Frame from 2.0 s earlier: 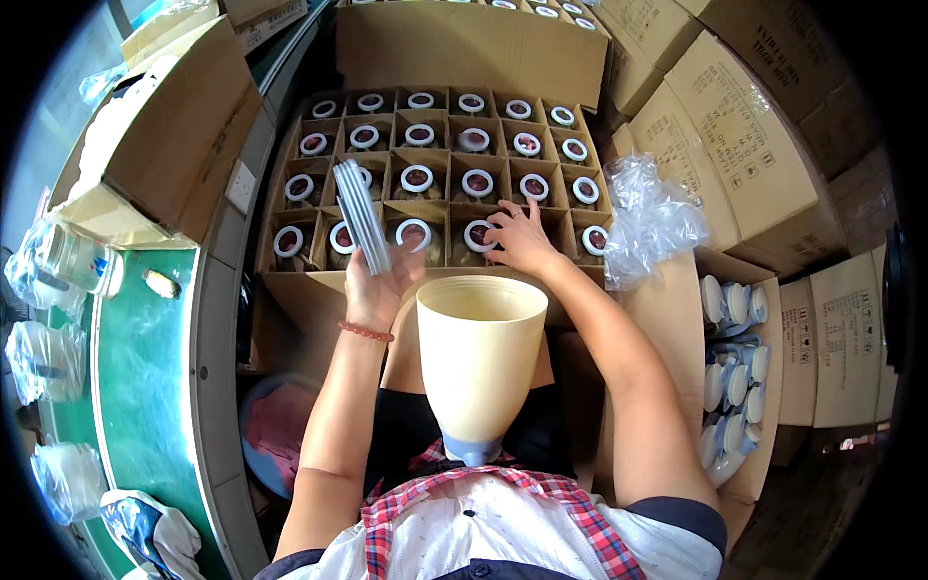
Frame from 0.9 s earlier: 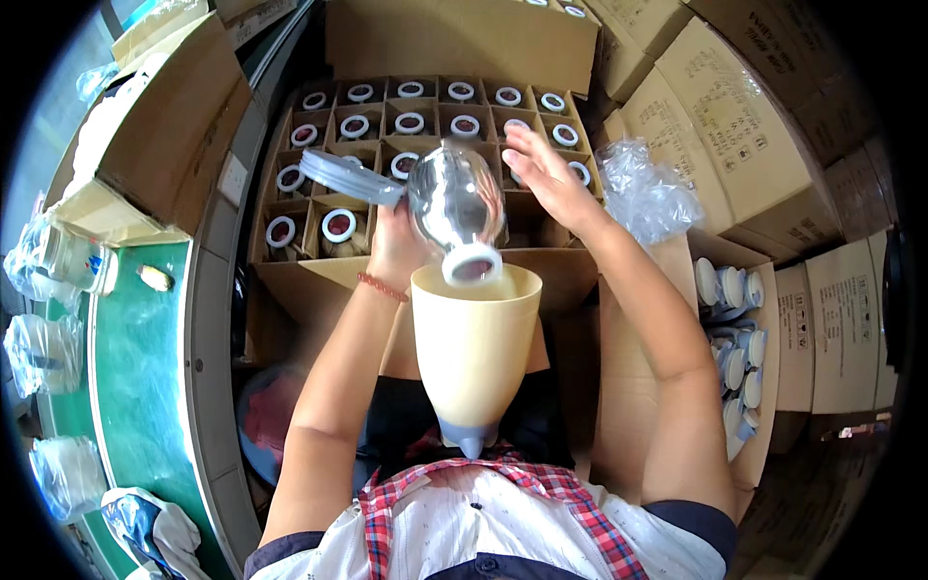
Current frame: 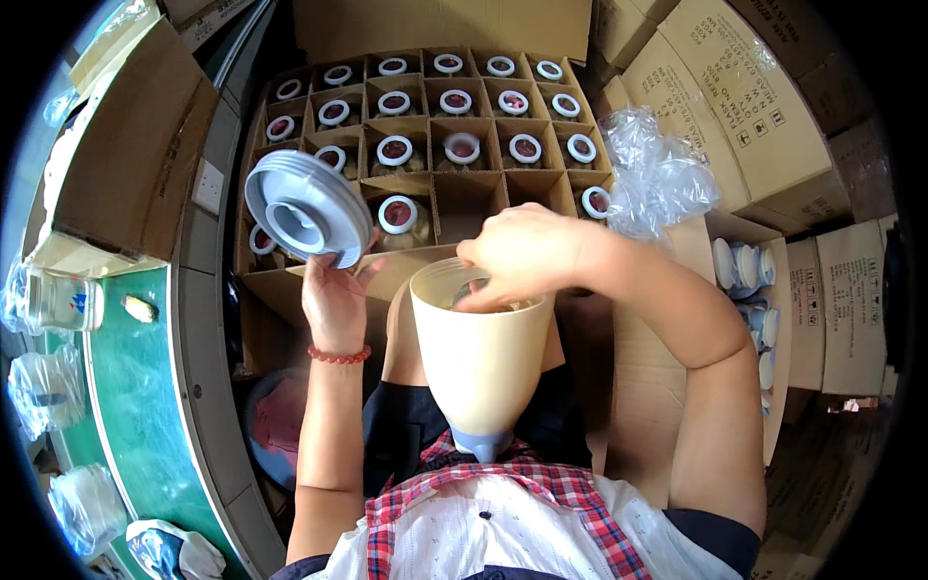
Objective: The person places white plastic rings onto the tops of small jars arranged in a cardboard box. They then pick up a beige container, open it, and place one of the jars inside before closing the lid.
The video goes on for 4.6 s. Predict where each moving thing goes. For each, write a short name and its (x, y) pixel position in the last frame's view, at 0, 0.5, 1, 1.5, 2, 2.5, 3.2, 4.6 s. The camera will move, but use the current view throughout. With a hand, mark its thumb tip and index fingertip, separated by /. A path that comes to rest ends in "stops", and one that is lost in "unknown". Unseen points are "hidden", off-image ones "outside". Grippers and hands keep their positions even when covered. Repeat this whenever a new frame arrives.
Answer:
round grey screw lid: (307, 209) (350, 188) (357, 186) (425, 192) (481, 275) (472, 289) (469, 294) (508, 286)
left hand: (321, 247)/(341, 225) (325, 244)/(321, 210) (326, 242)/(316, 209) (373, 236)/(366, 199) (413, 277)/(441, 267) (405, 286)/(436, 286) (401, 277)/(430, 294) (473, 305)/(483, 298)
right hand: (468, 306)/(492, 275) (476, 317)/(489, 281) (495, 320)/(494, 291) (547, 186)/(512, 157) (555, 287)/(521, 279) (519, 307)/(511, 297) (494, 324)/(493, 313) (546, 192)/(504, 205)

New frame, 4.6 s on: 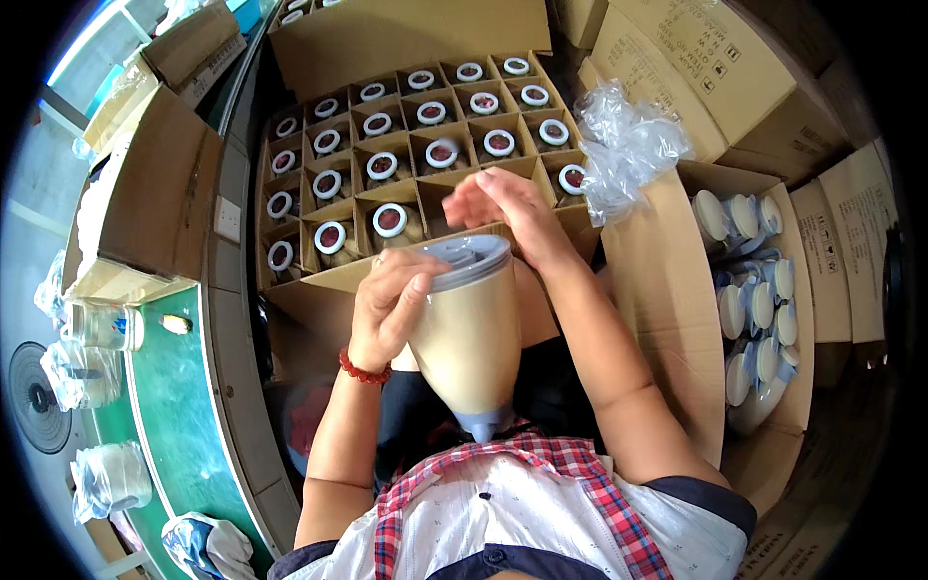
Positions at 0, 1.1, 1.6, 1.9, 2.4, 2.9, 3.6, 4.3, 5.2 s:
beige plastic flask body: (468, 336) (473, 331) (470, 338) (464, 346) (463, 350) (484, 340) (455, 351) (472, 343) (487, 348)
round grey screw lid: (461, 260) (467, 255) (463, 257) (447, 271) (451, 278) (471, 260) (431, 285) (464, 271) (492, 278)
left hand: (431, 279)/(443, 273) (415, 260)/(439, 254) (427, 262)/(445, 266) (386, 274)/(419, 283) (405, 255)/(410, 221) (477, 279)/(481, 271) (365, 286)/(396, 296) (406, 286)/(433, 290) (470, 305)/(481, 299)
right hand: (487, 174)/(458, 194) (502, 197)/(489, 213) (495, 194)/(456, 234) (483, 250)/(477, 246) (482, 207)/(448, 249) (458, 197)/(422, 242) (470, 280)/(467, 261) (510, 238)/(499, 247) (514, 210)/(465, 242)

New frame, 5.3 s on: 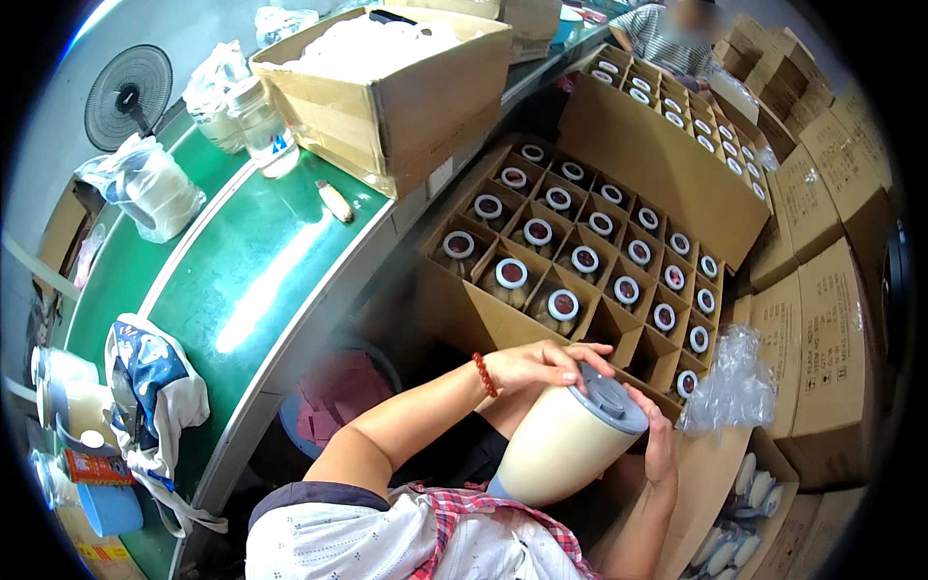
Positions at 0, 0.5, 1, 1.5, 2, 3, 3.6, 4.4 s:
beige plastic flask body: (566, 442) (567, 458) (581, 450) (569, 452) (582, 472) (559, 462) (547, 503) (512, 423)
round grey screw lid: (606, 397) (619, 416) (625, 399) (622, 409) (631, 409) (610, 419) (597, 474) (524, 353)
left hand: (577, 385)/(584, 402) (605, 429)/(608, 427) (624, 421)/(631, 410) (594, 402)/(596, 410) (636, 450)/(643, 439) (585, 390)/(570, 413) (585, 444)/(553, 455) (498, 312)/(526, 332)
right hand: (659, 405)/(630, 389) (655, 384)/(608, 380) (640, 348)/(592, 354) (658, 387)/(624, 380) (648, 381)/(606, 374) (648, 410)/(618, 394) (594, 480)/(612, 457) (793, 384)/(788, 410)

